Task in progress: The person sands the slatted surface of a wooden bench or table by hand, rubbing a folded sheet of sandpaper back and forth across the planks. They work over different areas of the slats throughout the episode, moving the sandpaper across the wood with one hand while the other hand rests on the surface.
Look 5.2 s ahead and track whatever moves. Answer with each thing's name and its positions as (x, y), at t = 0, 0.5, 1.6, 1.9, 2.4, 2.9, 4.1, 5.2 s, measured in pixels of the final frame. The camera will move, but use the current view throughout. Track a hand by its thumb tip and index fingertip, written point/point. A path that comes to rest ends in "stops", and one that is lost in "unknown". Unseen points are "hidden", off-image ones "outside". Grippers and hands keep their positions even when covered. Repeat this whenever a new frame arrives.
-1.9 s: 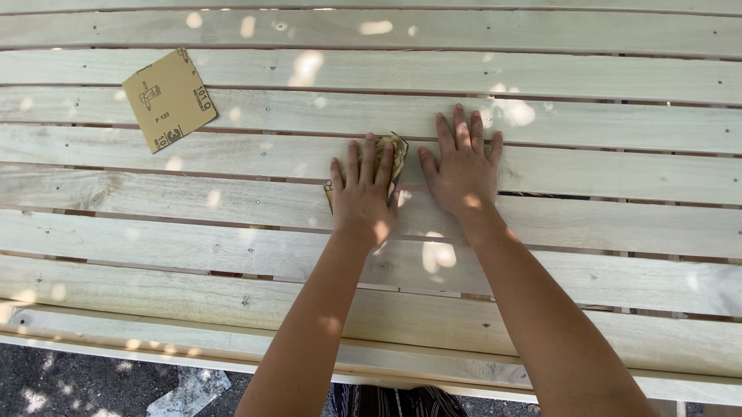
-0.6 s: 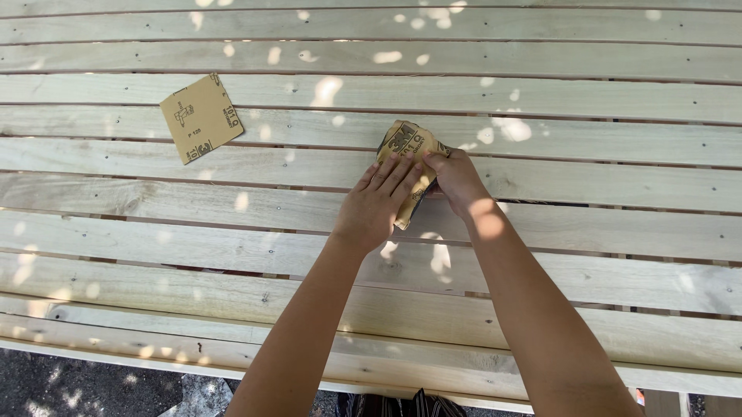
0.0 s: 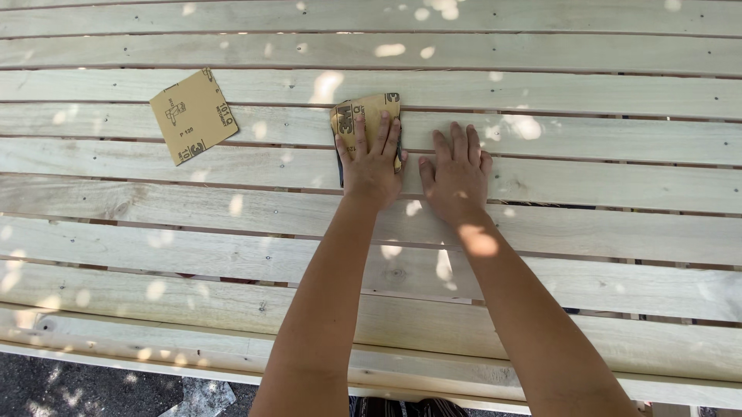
folded tan sandpaper sheet: (368, 137) (383, 124) (372, 138) (370, 197) (340, 196) (330, 164) (306, 193) (341, 149)
left hand: (407, 158)/(398, 123) (410, 153)/(406, 121) (410, 153)/(401, 121) (398, 224)/(395, 189) (369, 221)/(365, 185) (348, 195)/(336, 163) (343, 213)/(331, 182) (364, 172)/(361, 143)

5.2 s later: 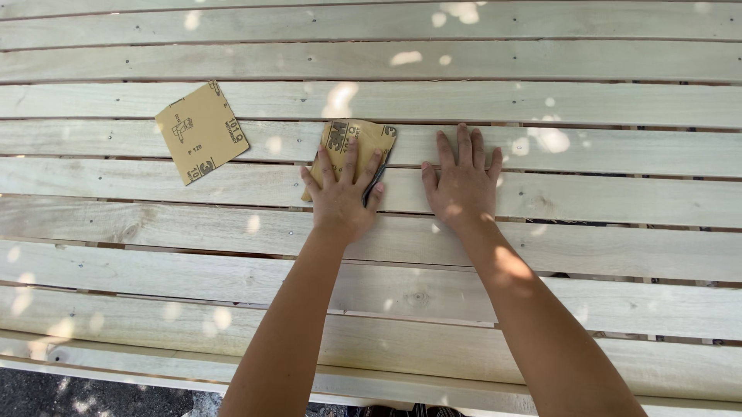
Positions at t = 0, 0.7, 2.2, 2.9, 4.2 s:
folded tan sandpaper sheet: (351, 159) (333, 86) (342, 110) (345, 63) (429, 57)
left hand: (376, 183)/(371, 152) (367, 106)/(357, 78) (364, 140)/(357, 107) (369, 86)/(366, 56) (469, 76)/(460, 46)
right hand: (426, 164)/(443, 131) (414, 164)/(433, 130) (398, 137)/(420, 101) (399, 139)/(421, 103) (506, 135)/(539, 114)

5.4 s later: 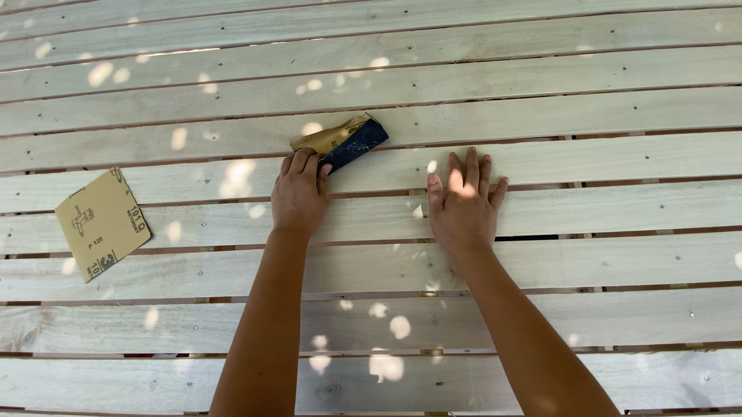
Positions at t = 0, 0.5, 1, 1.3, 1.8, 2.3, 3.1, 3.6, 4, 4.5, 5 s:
folded tan sandpaper sheet: (337, 142) (279, 138) (298, 137) (305, 135) (320, 133) (311, 134) (280, 134) (308, 131) (381, 128) (359, 130) (399, 124)
left hand: (335, 164)/(325, 155) (281, 169)/(292, 152) (300, 160)/(308, 142) (313, 162)/(320, 146) (330, 161)/(336, 149) (320, 161)/(327, 145) (282, 164)/(295, 147) (308, 164)/(318, 145) (384, 165)/(394, 148) (367, 165)/(375, 147) (400, 163)/(410, 145)
right hand: (432, 177)/(454, 157) (445, 175)/(469, 154) (453, 171)/(481, 150) (429, 168)/(466, 136) (402, 164)/(428, 128) (400, 163)/(426, 130) (408, 156)/(433, 127) (411, 154)/(436, 123) (410, 151)/(437, 124) (431, 135)/(450, 114) (446, 152)/(472, 127)

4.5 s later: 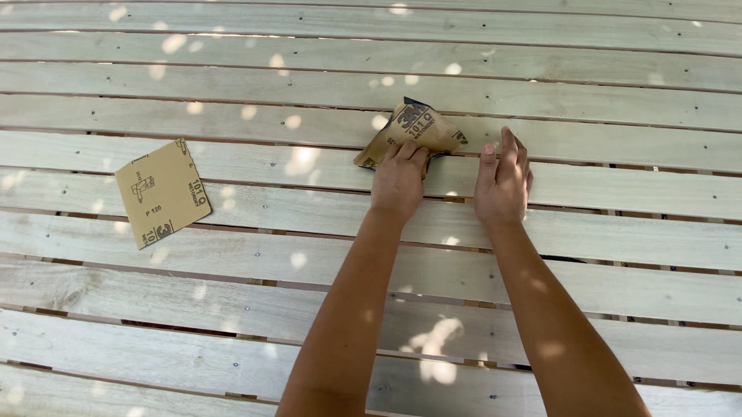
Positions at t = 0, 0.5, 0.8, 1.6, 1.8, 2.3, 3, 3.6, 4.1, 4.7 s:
folded tan sandpaper sheet: (410, 134) (451, 134) (343, 129) (462, 134) (382, 131) (445, 132) (346, 130) (328, 131) (379, 133) (414, 132)
left hand: (413, 170)/(423, 154) (447, 172)/(458, 156) (343, 163)/(354, 144) (454, 169)/(464, 154) (377, 164)/(389, 147) (437, 167)/(450, 151) (347, 165)/(361, 144) (334, 166)/(345, 146) (377, 169)/(387, 146) (408, 165)/(419, 147)
right hand: (488, 148)/(505, 131) (497, 167)/(523, 146) (497, 165)/(522, 144) (497, 162)/(521, 143) (500, 161)/(521, 143) (500, 161)/(521, 141) (504, 159)/(524, 143) (511, 158)/(529, 140) (513, 157)/(530, 140) (525, 156)/(544, 137)

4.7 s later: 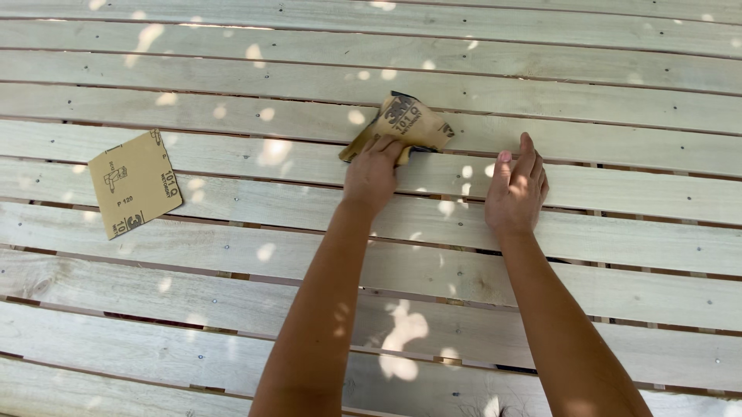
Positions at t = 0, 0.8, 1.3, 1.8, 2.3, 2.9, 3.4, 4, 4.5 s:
folded tan sandpaper sheet: (398, 129) (345, 135) (315, 128) (386, 127) (424, 128) (401, 125) (455, 130) (420, 128) (341, 125)
left hand: (391, 162)/(403, 144) (351, 170)/(359, 145) (313, 175)/(329, 143) (375, 170)/(391, 146) (411, 169)/(421, 152) (394, 159)/(401, 142) (442, 163)/(450, 154) (414, 162)/(422, 146) (339, 153)/(346, 136)

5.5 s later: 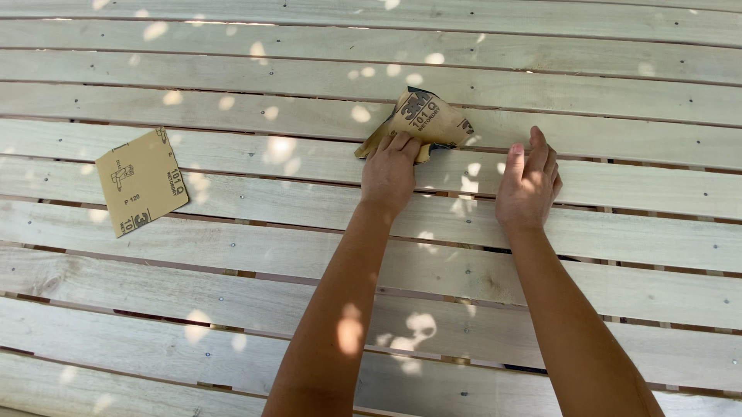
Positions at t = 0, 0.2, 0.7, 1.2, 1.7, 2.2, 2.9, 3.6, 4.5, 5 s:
folded tan sandpaper sheet: (416, 124) (373, 122) (408, 123) (433, 123) (557, 135) (611, 144) (615, 143) (594, 141) (507, 173) (493, 167)
left hand: (405, 159)/(417, 143) (372, 159)/(383, 140) (403, 157)/(414, 140) (429, 155)/(435, 141) (541, 171)/(555, 156) (597, 181)/(602, 172) (608, 178)/(616, 162) (587, 175)/(599, 156) (559, 200)/(555, 160) (535, 194)/(530, 157)
right hand: (516, 146)/(534, 131) (513, 144)/(533, 128) (610, 161)/(628, 147) (626, 164)/(631, 147) (622, 173)/(650, 157) (636, 195)/(675, 182) (644, 189)/(676, 176) (640, 186)/(670, 174) stops

